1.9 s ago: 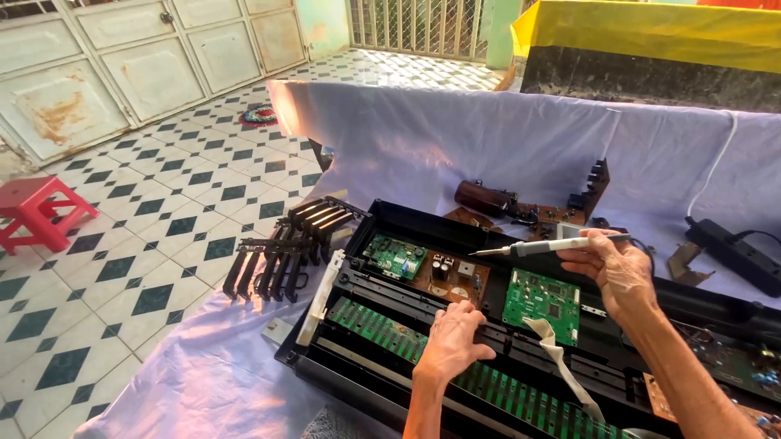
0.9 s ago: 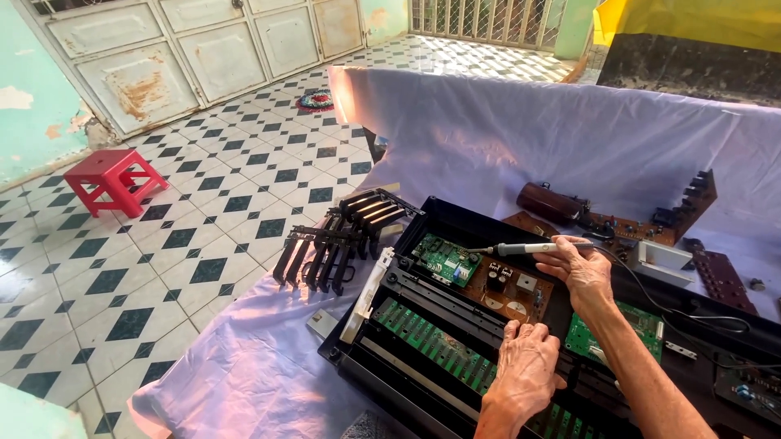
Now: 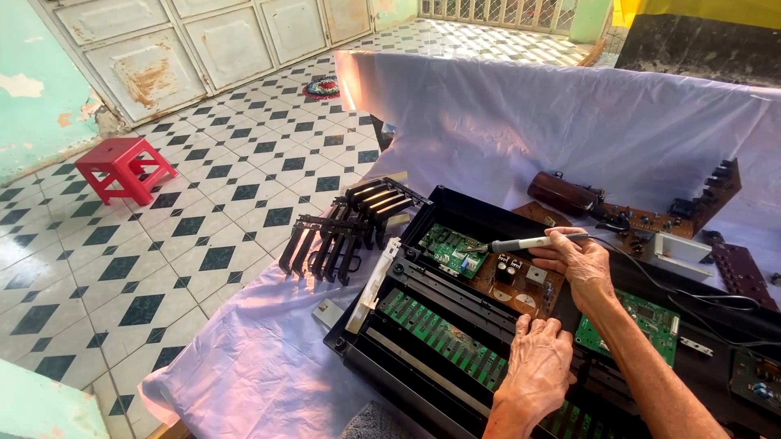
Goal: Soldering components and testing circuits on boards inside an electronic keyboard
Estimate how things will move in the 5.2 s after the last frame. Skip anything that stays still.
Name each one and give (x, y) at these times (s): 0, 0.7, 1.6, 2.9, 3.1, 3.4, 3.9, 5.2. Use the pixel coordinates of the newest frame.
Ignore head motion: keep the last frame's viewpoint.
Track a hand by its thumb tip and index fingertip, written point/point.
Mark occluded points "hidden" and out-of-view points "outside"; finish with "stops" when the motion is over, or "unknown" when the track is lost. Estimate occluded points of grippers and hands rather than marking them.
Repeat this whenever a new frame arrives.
white and gray soldering iron: (526, 244) (526, 244) (533, 239) (537, 238) (539, 237) (538, 236) (533, 243) (511, 240)
right hand: (553, 233)/(548, 234) (552, 235)/(550, 236) (560, 229)/(555, 231) (557, 227)/(556, 229) (560, 227)/(557, 230) (558, 226)/(554, 226) (550, 228)/(547, 232) (519, 228)/(520, 233)

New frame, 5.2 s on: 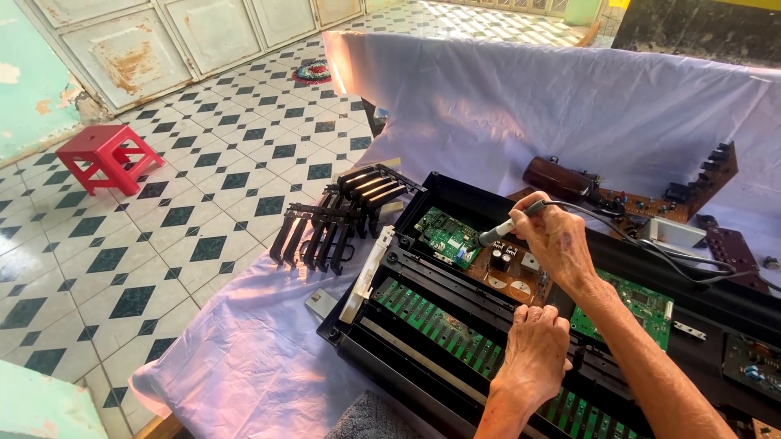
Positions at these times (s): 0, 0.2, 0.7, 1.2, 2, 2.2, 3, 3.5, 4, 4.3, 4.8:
white and gray soldering iron: (505, 227) (512, 229) (488, 228) (478, 217) (484, 208) (482, 211) (497, 214) (498, 214) (503, 212) (517, 214) (519, 215)
right hand: (514, 214)/(515, 220) (514, 217)/(519, 223) (495, 216)/(499, 222) (491, 204)/(489, 208) (501, 197)/(499, 198) (498, 202)/(495, 203) (513, 203)/(510, 204) (514, 203)/(512, 207) (520, 203)/(516, 206) (537, 201)/(533, 205) (537, 202)/(536, 206)

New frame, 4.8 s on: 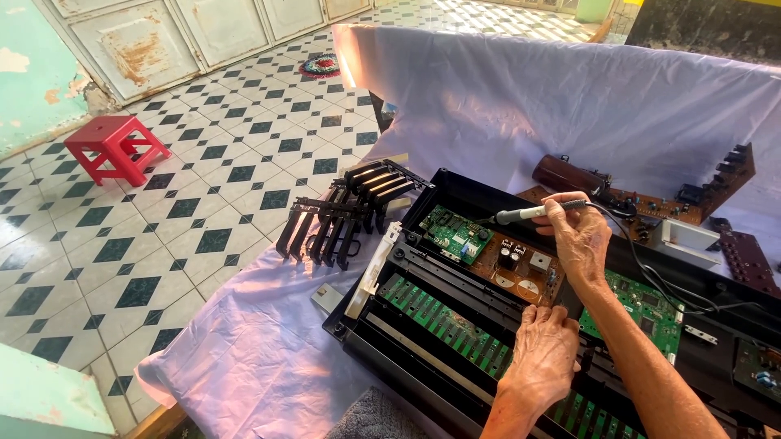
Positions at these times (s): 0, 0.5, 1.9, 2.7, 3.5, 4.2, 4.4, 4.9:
white and gray soldering iron: (530, 213) (537, 216) (602, 245) (613, 253) (645, 264) outside outside outside
left hand: (573, 371)/(568, 340) (571, 371)/(570, 335) (577, 370)/(569, 340) (573, 369)/(570, 342) (577, 373)/(571, 342) (584, 374)/(582, 345) stops
right hand: (548, 201)/(547, 205) (558, 204)/(555, 207) (628, 235)/(621, 239) (643, 241)/(636, 245) (679, 254)/(670, 256) outside outside outside

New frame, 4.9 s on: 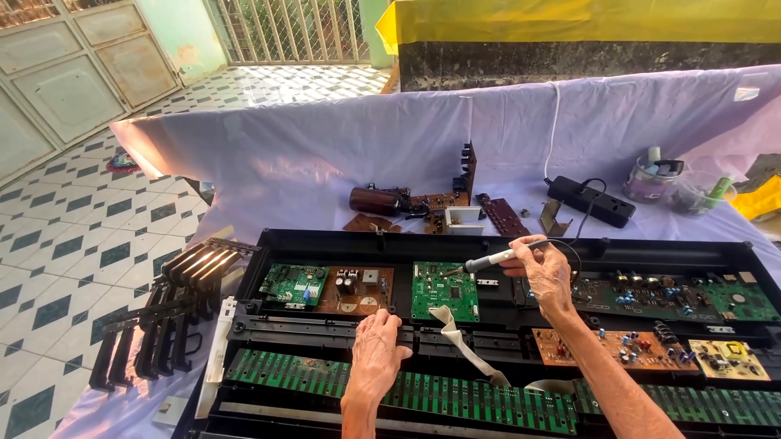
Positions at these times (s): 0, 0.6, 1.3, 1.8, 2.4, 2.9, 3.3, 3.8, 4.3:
white and gray soldering iron: (499, 257) (494, 258) (492, 257) (483, 260) (469, 254) (477, 254) (539, 220) (776, 135) outside
right hand: (514, 243)/(513, 245) (509, 245)/(508, 247) (508, 242)/(506, 246) (499, 244)/(497, 247) (486, 237)/(484, 241) (496, 236)/(494, 240) (576, 202)/(564, 207) outside outside

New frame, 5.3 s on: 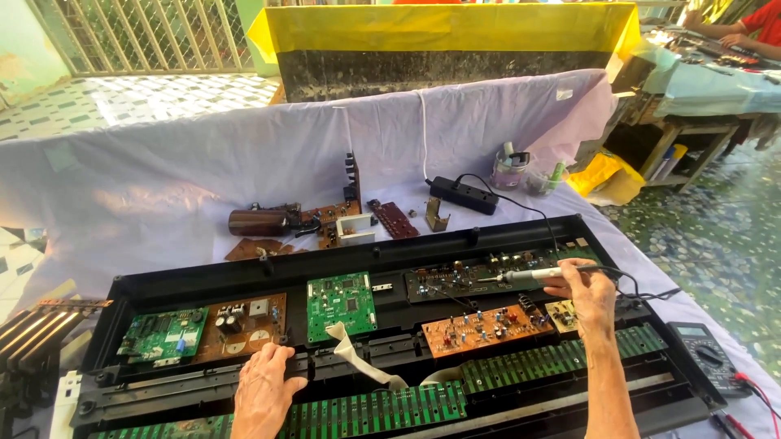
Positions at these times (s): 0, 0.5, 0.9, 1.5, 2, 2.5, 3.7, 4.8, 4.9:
white and gray soldering iron: (542, 273) (580, 269) (576, 271) (619, 273) (617, 276) (622, 269) (624, 267) (605, 266) (599, 265)
right hand: (564, 264)/(559, 265) (611, 261)/(608, 260) (601, 262)/(599, 262) (648, 268)/(646, 270) (643, 268)/(642, 270) (651, 268)/(649, 269) (650, 268)/(648, 269) (630, 265)/(628, 265) (625, 264)/(622, 264)

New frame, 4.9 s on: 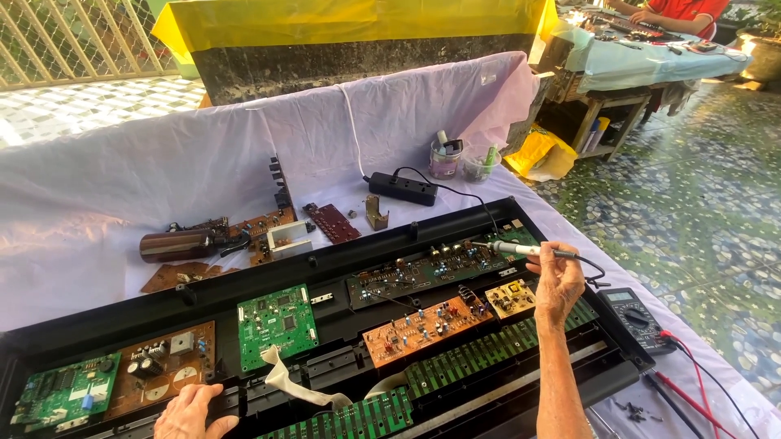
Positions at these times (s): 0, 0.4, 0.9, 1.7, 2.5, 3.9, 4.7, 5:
white and gray soldering iron: (525, 250) (514, 251) (509, 250) (506, 251) (496, 251) (487, 258) stops
right hand: (547, 246)/(545, 246) (533, 247)/(530, 247) (531, 246)/(529, 248) (529, 246)/(526, 247) (518, 248)/(515, 247) (506, 251)/(504, 252) stops

